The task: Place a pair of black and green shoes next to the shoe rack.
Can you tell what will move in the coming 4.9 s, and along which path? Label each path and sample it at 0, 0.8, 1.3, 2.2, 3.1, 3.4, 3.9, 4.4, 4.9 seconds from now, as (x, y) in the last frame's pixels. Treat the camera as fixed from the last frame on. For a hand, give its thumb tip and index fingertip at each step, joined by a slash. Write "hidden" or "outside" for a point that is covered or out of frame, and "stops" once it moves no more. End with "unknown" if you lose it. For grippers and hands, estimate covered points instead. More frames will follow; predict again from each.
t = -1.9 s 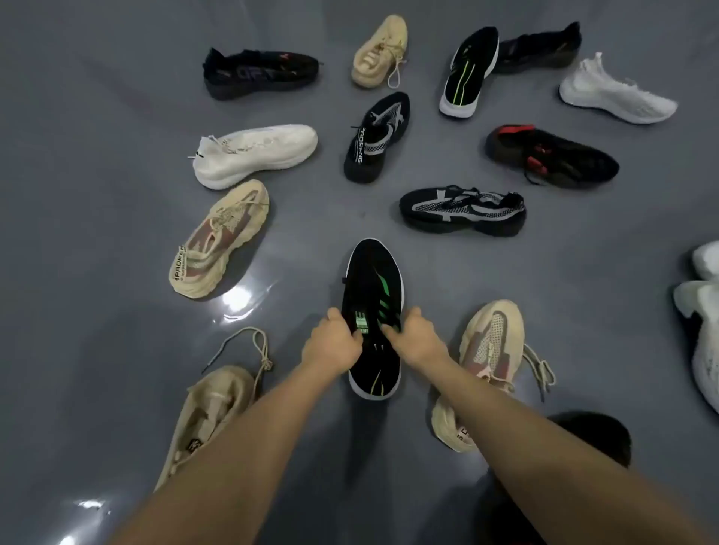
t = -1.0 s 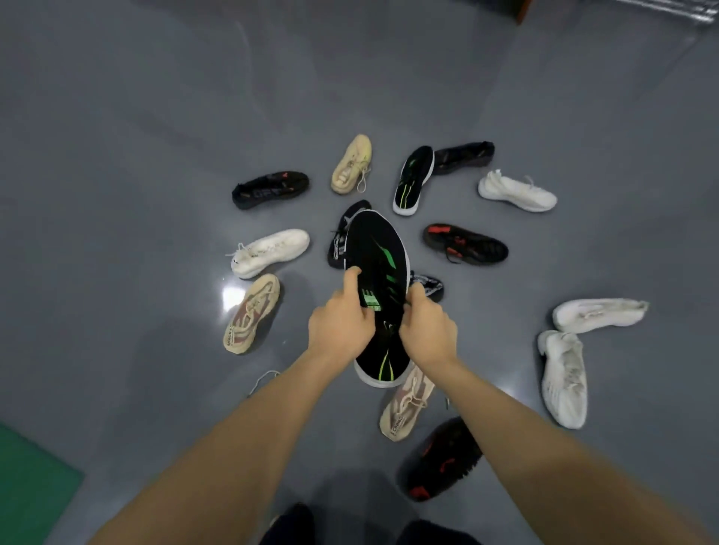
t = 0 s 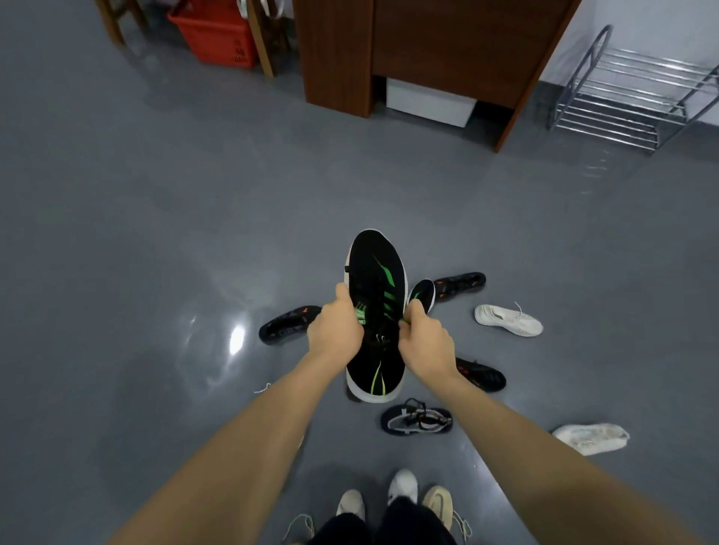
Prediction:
black and green sneaker: (375, 316) (399, 275) (391, 305) (449, 242) (565, 96) (604, 29) (657, 10) outside outside
black and green sneaker: (422, 294) (422, 294) (417, 310) (478, 258) (601, 115) (634, 59) (689, 21) outside (698, 17)
left hand: (344, 315)/(345, 307) (381, 272)/(381, 268) (379, 300)/(377, 295) (430, 236)/(431, 233) (536, 85)/(539, 80) (575, 20)/(583, 14) outside outside outside
right hand: (408, 322)/(411, 323) (435, 287)/(432, 290) (418, 313)/(426, 319) (500, 264)/(495, 271) (633, 117)/(627, 130) (669, 56)/(661, 69) outside/(715, 28) outside (715, 21)/(707, 29)

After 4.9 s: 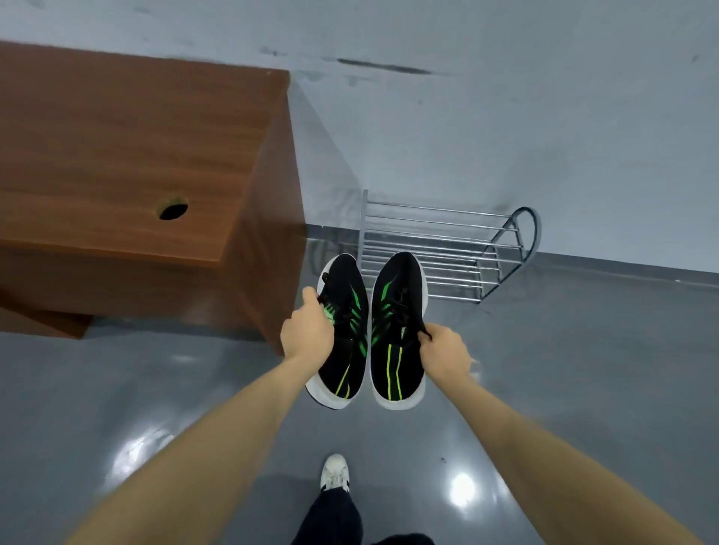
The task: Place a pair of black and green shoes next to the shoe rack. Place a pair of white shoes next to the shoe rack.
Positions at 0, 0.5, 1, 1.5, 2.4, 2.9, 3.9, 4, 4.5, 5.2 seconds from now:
black and green sneaker: (342, 329) (356, 318) (347, 331) (339, 327) (347, 306) (347, 306) hidden hidden hidden hidden
black and green sneaker: (399, 329) (391, 317) (372, 332) (362, 333) (377, 309) (377, 309) hidden hidden hidden hidden
left hand: (315, 306)/(314, 305) (339, 304)/(338, 306) (334, 320)/(334, 321) (337, 331)/(330, 320) (375, 297)/(375, 297) (445, 319)/(445, 317) outside outside outside outside
right hand: (427, 335)/(420, 347) (408, 320)/(403, 325) (384, 334)/(381, 340) (372, 335)/(368, 337) (416, 312)/(409, 309) (484, 362)/(474, 353) outside outside outside outside

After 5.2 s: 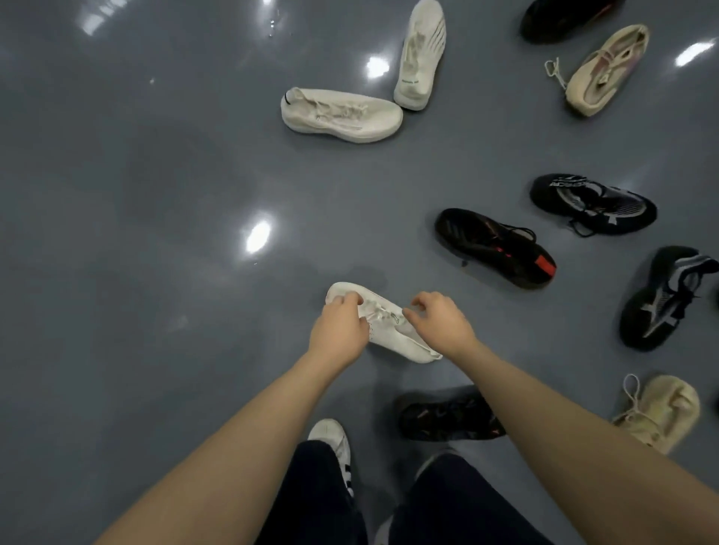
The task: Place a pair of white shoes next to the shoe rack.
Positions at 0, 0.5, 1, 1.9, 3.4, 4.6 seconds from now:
white sneaker with green logo: (384, 324) (376, 318) (362, 241) hidden (311, 13) (323, 6)
white sneaker with black lettering: (342, 115) (342, 115) (342, 115) (342, 115) (342, 115) (344, 78)
left hand: (360, 314)/(357, 300) (357, 305)/(359, 282) (357, 254)/(300, 201) unknown
right hand: (404, 308)/(411, 304) (396, 300)/(387, 302) (400, 212)/(402, 238) unknown

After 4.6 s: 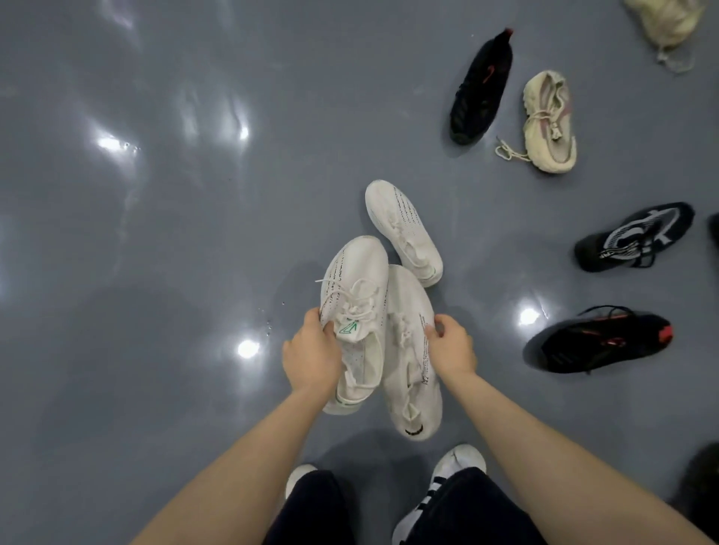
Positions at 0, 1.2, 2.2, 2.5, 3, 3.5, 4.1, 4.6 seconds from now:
white sneaker with green logo: (356, 321) (363, 296) hidden hidden hidden hidden hidden hidden
white sneaker with green logo: (403, 231) (405, 234) outside hidden hidden hidden hidden hidden
white sneaker with black lettering: (411, 352) (406, 334) (406, 334) (406, 334) (406, 334) hidden hidden hidden
left hand: (324, 320)/(323, 317) (336, 271)/(334, 274) (668, 170)/(601, 196) unknown
right hand: (429, 324)/(427, 321) (416, 253)/(441, 247) outside unknown

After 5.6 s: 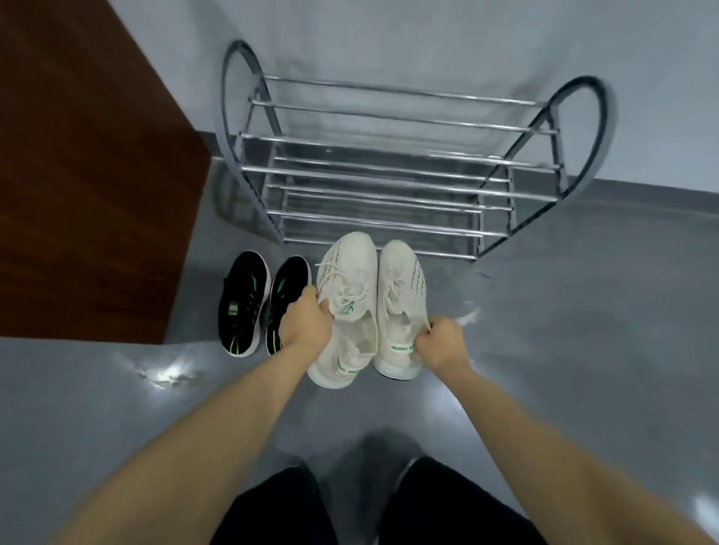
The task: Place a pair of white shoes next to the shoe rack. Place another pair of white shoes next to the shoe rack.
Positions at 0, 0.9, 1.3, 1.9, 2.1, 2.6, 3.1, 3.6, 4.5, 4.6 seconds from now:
white sneaker with green logo: (346, 309) (340, 332) (342, 324) (342, 324) (342, 324) (342, 324) hidden hidden hidden hidden
white sneaker with green logo: (401, 309) (368, 322) (378, 322) (378, 322) (378, 322) (378, 322) (378, 322) hidden hidden hidden
left hand: (321, 301)/(315, 306) (328, 318)/(324, 311) (339, 313)/(332, 301) (367, 238)/(364, 235) (400, 187)/(396, 194) unknown
right hand: (427, 337)/(428, 340) (389, 336)/(389, 335) (387, 325)/(387, 316) (500, 282)/(480, 280) (599, 254)/(570, 254) unknown

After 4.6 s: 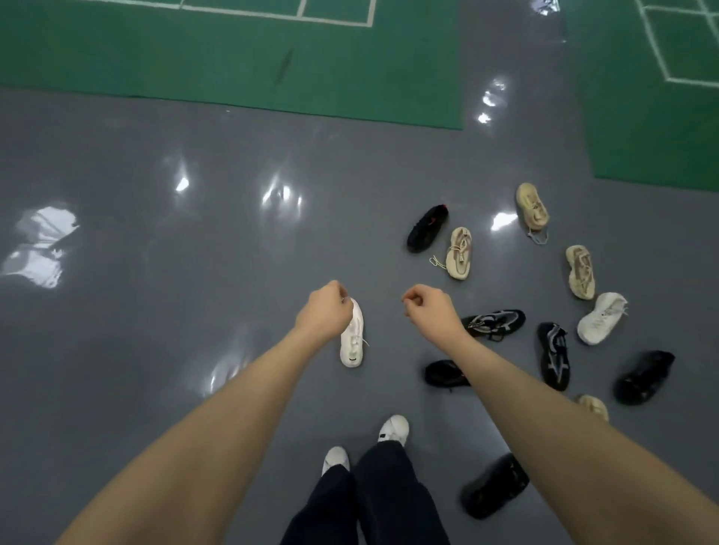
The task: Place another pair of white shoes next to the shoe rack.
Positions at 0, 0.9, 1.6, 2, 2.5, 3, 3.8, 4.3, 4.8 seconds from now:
white sneaker with black lettering: (353, 335) (353, 335) (356, 324) (396, 288) (500, 261) (619, 211) outside (706, 238) (602, 290)
left hand: (341, 294)/(343, 295) (336, 302)/(334, 301) (354, 324)/(348, 314) (397, 291)/(388, 270) (494, 259)/(495, 238) (611, 202)/(612, 189) (718, 165)/outside (702, 233)/(702, 218) (596, 285)/(597, 274)
right hand: (408, 301)/(400, 304) (363, 312)/(367, 312) (367, 324)/(368, 326) (408, 293)/(410, 298) (517, 269)/(515, 278) (636, 223)/(634, 237) outside (715, 249)/(706, 259) (611, 318)/(616, 325)

